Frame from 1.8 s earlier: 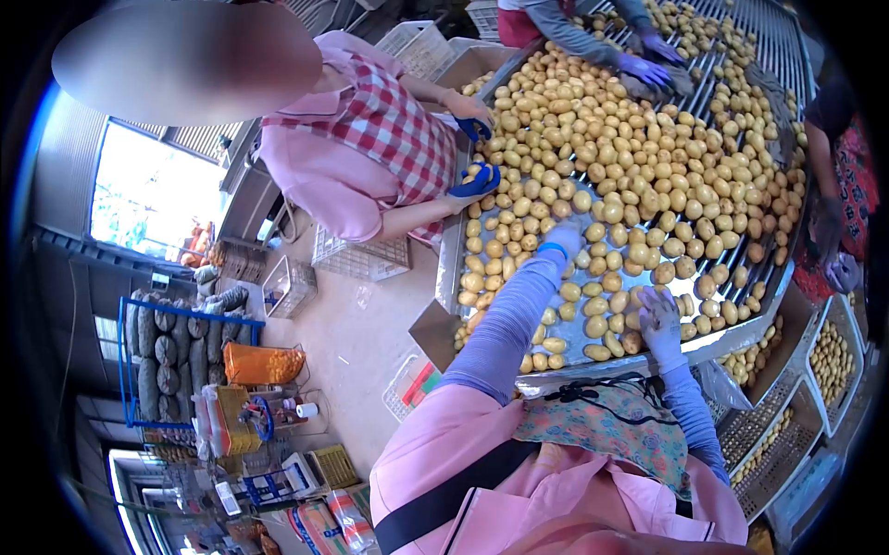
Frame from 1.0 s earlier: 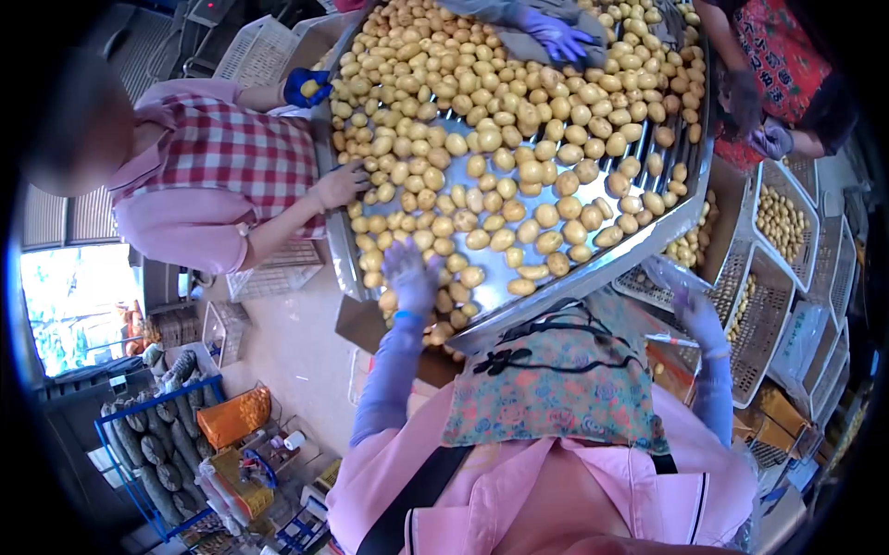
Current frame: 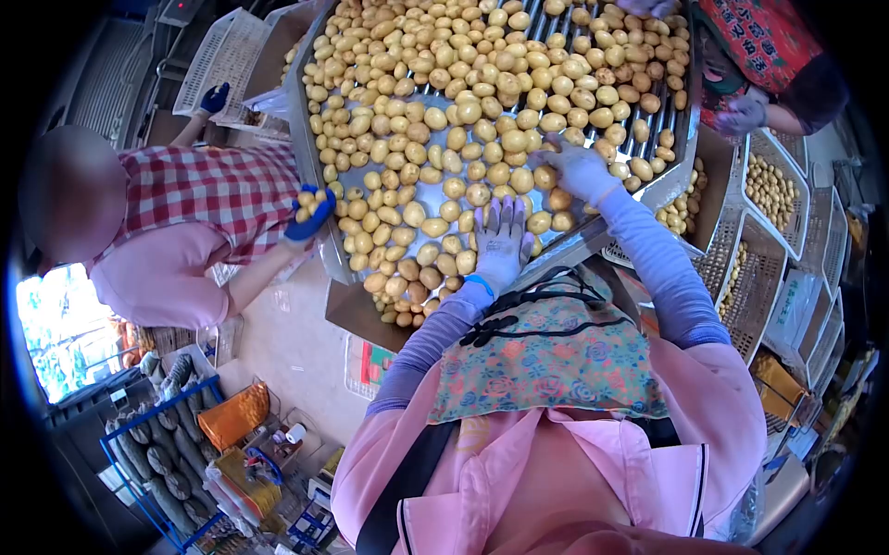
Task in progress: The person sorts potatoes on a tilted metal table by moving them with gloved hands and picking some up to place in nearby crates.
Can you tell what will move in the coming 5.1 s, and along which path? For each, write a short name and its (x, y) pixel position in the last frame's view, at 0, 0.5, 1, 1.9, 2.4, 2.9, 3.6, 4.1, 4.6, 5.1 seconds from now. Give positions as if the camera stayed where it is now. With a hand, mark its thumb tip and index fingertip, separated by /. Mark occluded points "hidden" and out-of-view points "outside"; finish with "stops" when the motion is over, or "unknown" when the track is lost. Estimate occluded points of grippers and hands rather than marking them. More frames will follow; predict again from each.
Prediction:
yellow potato: (547, 153) (734, 210) hidden hidden hidden hidden hidden hidden hidden hidden
left hand: (530, 235)/(520, 200) (438, 218)/(406, 199) (479, 250)/(473, 218) (500, 201)/(473, 173) (449, 236)/(420, 212) (498, 198)/(470, 170) (483, 207)/(454, 185) (417, 254)/(386, 239) (449, 184)/(417, 164) (476, 250)/(473, 221)
right hand: (558, 166)/(546, 155) (726, 191)/(741, 183) (578, 167)/(570, 143) (669, 158)/(676, 137) (518, 225)/(504, 195) (607, 110)/(602, 101) (709, 170)/(726, 148) (489, 269)/(468, 249) (544, 116)/(540, 93) (542, 209)/(530, 179)

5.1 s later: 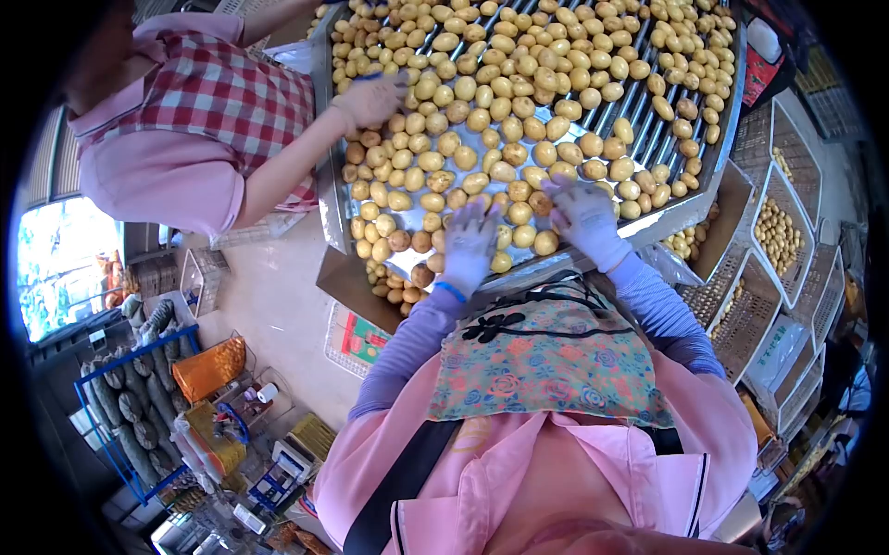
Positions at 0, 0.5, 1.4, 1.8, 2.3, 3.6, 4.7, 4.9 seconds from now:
yellow potato: (563, 175) (579, 189) (777, 223) hidden hidden hidden hidden hidden
left hand: (484, 233)/(486, 204) (511, 202)/(525, 172) (549, 246)/(548, 203) (503, 210)/(475, 177) (471, 262)/(469, 227) stops
right hand: (559, 204)/(553, 172) (564, 195)/(563, 165) (744, 224)/(743, 193) (636, 199)/(653, 167) (587, 217)/(582, 189) (589, 217)/(582, 185) (580, 225)/(573, 206) (581, 226)/(575, 205)

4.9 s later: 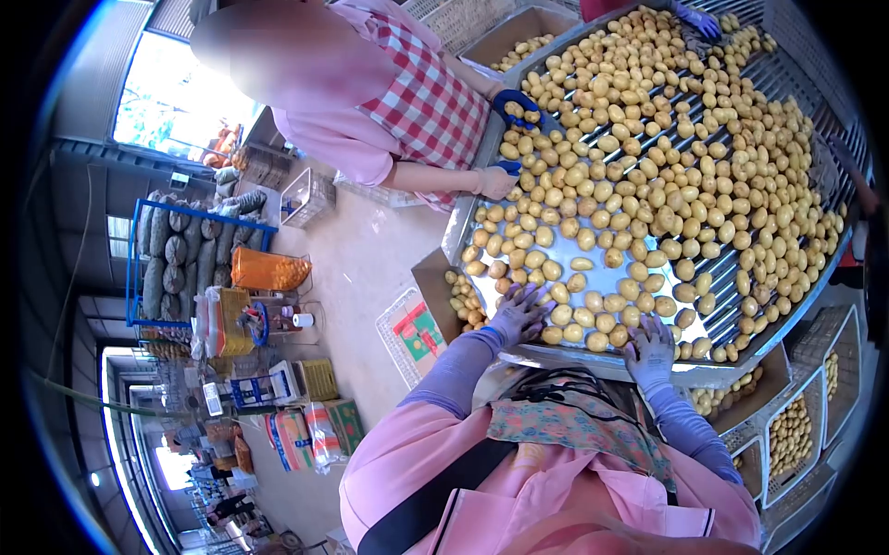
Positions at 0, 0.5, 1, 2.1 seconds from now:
left hand: (541, 325)/(553, 303) (542, 323)/(556, 299) (570, 299)/(575, 275) (582, 315)/(586, 289)
right hand: (633, 346)/(637, 329) (633, 347)/(635, 329) (632, 345)/(637, 330) (671, 354)/(691, 327)

